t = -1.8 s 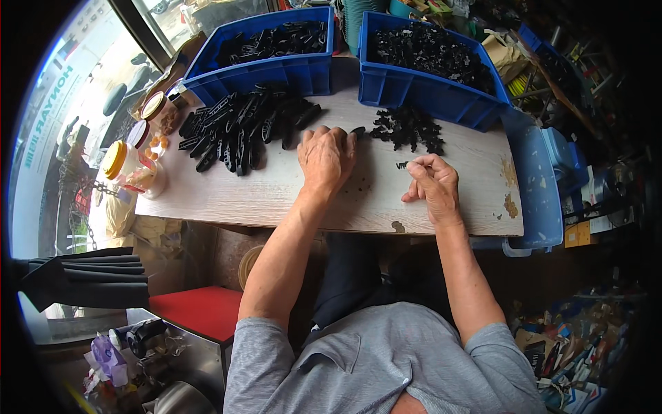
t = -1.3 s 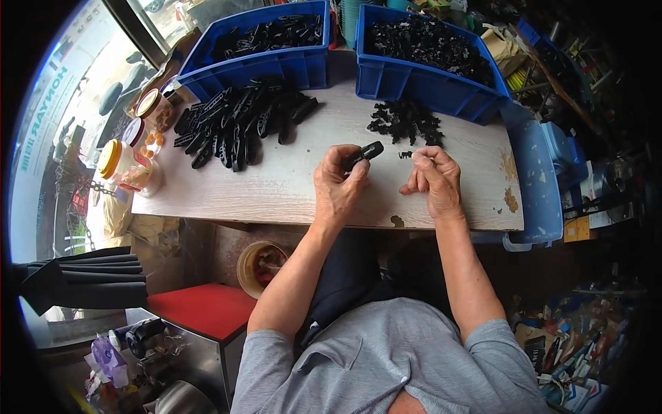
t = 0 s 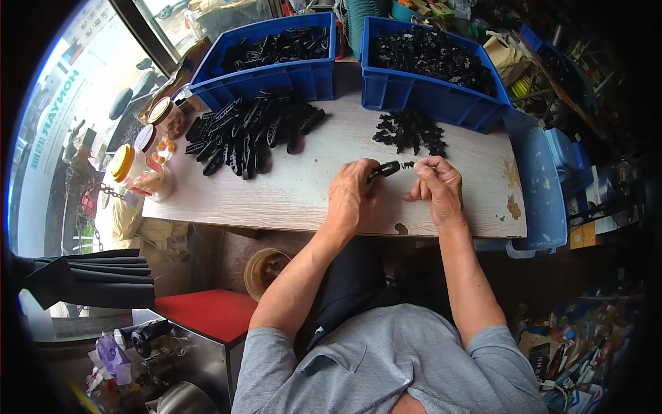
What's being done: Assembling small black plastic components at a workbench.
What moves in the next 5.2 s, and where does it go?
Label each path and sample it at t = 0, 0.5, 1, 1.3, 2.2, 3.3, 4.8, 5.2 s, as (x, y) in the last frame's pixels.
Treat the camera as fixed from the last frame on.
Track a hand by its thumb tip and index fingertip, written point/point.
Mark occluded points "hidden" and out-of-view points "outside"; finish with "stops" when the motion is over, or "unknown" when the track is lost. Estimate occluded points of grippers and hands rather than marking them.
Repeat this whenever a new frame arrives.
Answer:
long black plastic housing: (383, 171) (400, 175) (408, 174) (403, 174) (404, 178) (405, 175) (482, 167) hidden
left hand: (379, 181)/(376, 166) (410, 181)/(407, 173) (404, 169)/(404, 172) (396, 168)/(397, 170) (399, 170)/(401, 171) (395, 167)/(402, 168) (372, 137)/(375, 131) (375, 145)/(377, 138)
right hand: (420, 165)/(417, 166) (417, 170)/(417, 168) (415, 167)/(416, 171) (409, 167)/(414, 181) (409, 166)/(418, 182) (413, 165)/(417, 182) (496, 162)/(490, 182) (524, 174)/(517, 177)

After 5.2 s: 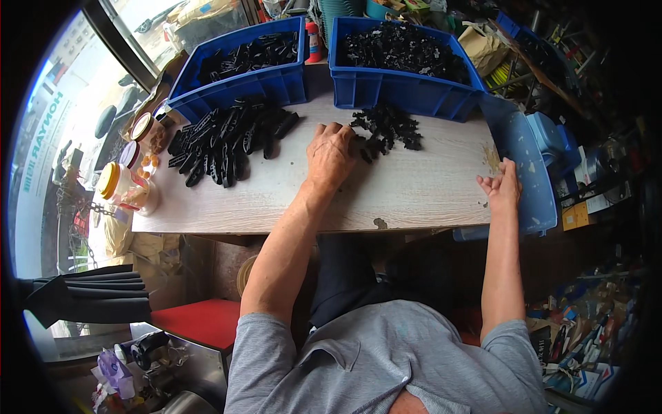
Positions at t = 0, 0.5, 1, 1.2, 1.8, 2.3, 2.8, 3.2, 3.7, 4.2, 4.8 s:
long black plastic housing: (287, 125) (287, 125) (287, 125) (287, 125) (287, 125) (320, 136) (333, 155) (331, 152) (336, 158) (351, 164) (382, 172)
small black plastic clip: hidden (364, 151) (382, 161) (381, 160) (382, 168) (383, 168) (383, 167) (382, 168) (383, 166) (388, 162) hidden
left hand: (349, 143)/(351, 136) (359, 152)/(362, 150) (378, 164)/(381, 166) (376, 160)/(378, 163) (338, 146)/(332, 138) (315, 152)/(317, 141) (324, 176)/(331, 164) (324, 159)/(324, 153) (348, 173)/(344, 168) (349, 177)/(346, 164) (395, 175)/(390, 166)
right hand: (505, 159)/(498, 163) (411, 153)/(407, 154) (386, 160)/(386, 163) (386, 161)/(386, 163) (388, 161)/(389, 164) (390, 161)/(392, 164) (390, 160)/(391, 164) (390, 160)/(391, 164) (392, 159)/(393, 164) (395, 157)/(395, 162) (399, 159)/(398, 159)

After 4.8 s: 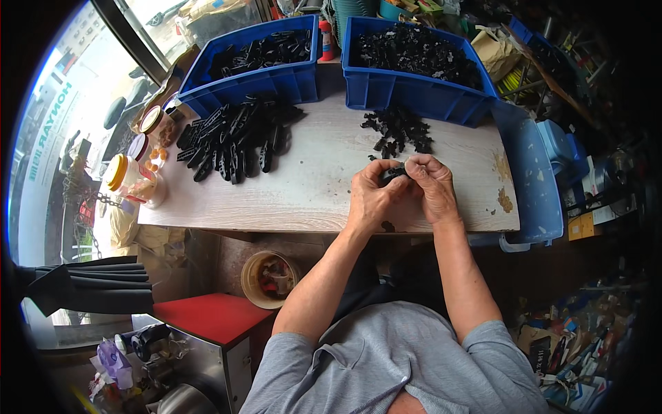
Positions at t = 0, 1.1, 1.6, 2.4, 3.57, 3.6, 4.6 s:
long black plastic housing: (278, 139) (278, 139) (278, 139) (278, 139) (291, 137) (292, 137) (363, 168)
small black plastic clip: hidden hidden hidden (379, 166) (390, 175) (390, 175) (396, 163)
left hand: (405, 178)/(400, 168) (384, 166)/(387, 166) (377, 165)/(376, 157) (375, 168)/(369, 157) (293, 145)/(283, 138) (295, 145)/(283, 138) (371, 173)/(366, 164)
right hand: (410, 162)/(408, 161) (412, 161)/(414, 177) (516, 159)/(506, 166) (397, 169)/(398, 167) (397, 169)/(399, 172) (397, 169)/(400, 171) (405, 160)/(404, 163)

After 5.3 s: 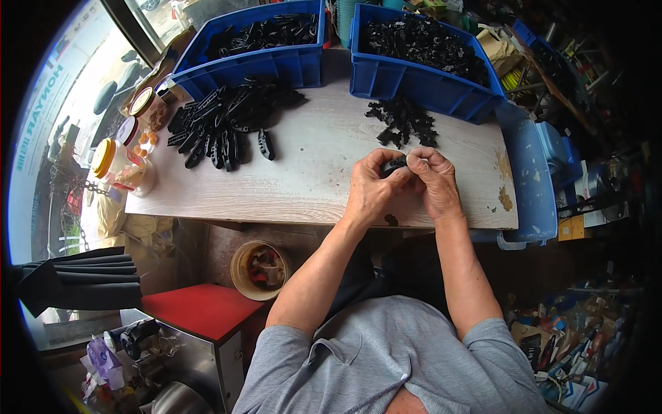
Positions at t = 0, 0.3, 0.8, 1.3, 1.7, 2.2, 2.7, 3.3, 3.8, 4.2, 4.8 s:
long black plastic housing: (393, 165) (403, 171) (398, 171) (455, 157) hidden hidden hidden hidden hidden hidden hidden
long black plastic housing: (266, 145) (266, 145) (266, 145) (266, 145) (266, 145) (266, 145) (266, 145) (267, 139) (286, 142) (293, 153) (330, 161)
left hand: (409, 168)/(404, 161) (398, 161)/(401, 162) (391, 165)/(394, 164) (383, 149)/(380, 140) (381, 153)/(383, 145) (384, 149)/(384, 144) (394, 159)/(396, 153) (277, 144)/(264, 132) (285, 142)/(276, 142) (291, 159)/(282, 151) (333, 167)/(328, 155)
right hand: (412, 158)/(411, 156) (410, 157)/(410, 155) (403, 157)/(406, 174) (469, 153)/(466, 170) (507, 158)/(499, 164) (431, 149)/(432, 154) (410, 151)/(408, 149) (417, 155)/(418, 159) stops

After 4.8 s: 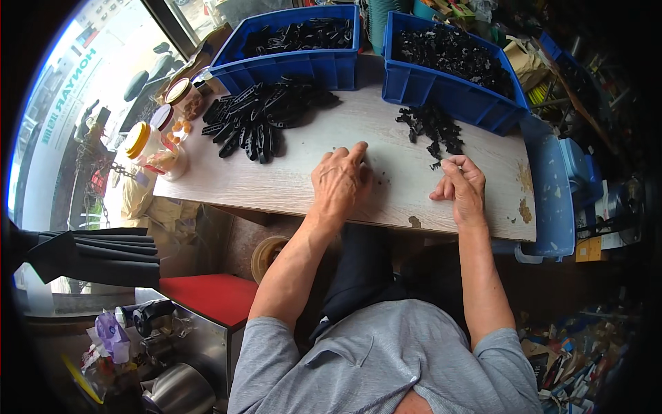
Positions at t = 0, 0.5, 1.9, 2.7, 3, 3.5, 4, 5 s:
long black plastic housing: (361, 160) (379, 164) (424, 170) (418, 169) (417, 168) (421, 172) (434, 169) hidden
left hand: (363, 167)/(359, 156) (371, 171)/(368, 156) (419, 166)/(419, 168) (421, 177)/(421, 166) (422, 172)/(421, 167) (413, 165)/(414, 165) (417, 156)/(417, 160) (407, 148)/(410, 136)
right hand: (445, 161)/(445, 164) (446, 161)/(445, 165) (431, 165)/(431, 163) (433, 166)/(433, 164) (431, 166)/(430, 163) (427, 161)/(430, 179) (449, 162)/(450, 179) (485, 162)/(484, 171)

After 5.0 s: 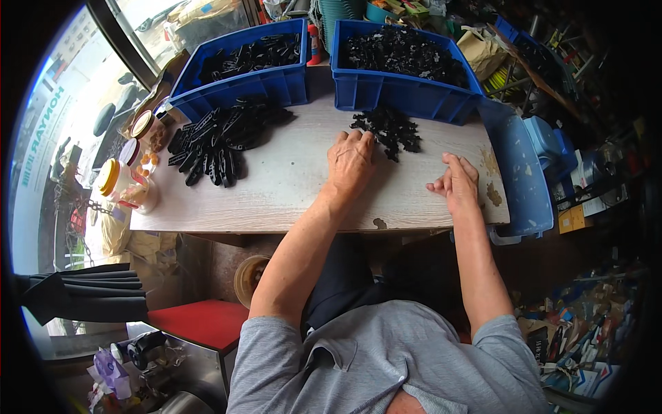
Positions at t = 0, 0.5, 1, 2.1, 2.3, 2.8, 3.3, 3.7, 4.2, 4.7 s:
long black plastic housing: hidden hidden (225, 170) (261, 163) (263, 166) (365, 173) (370, 174) (381, 174) (378, 173) (374, 171)
left hand: (365, 153)/(367, 141) (377, 168)/(378, 163) (341, 172)/(331, 157) (263, 167)/(253, 160) (266, 171)/(257, 166) (373, 177)/(366, 168) (387, 175)/(382, 169) (377, 167)/(380, 171) (375, 167)/(378, 169) (381, 179)/(379, 166)
right hand: (445, 154)/(445, 162) (398, 161)/(396, 157) (400, 165)/(400, 167) unknown

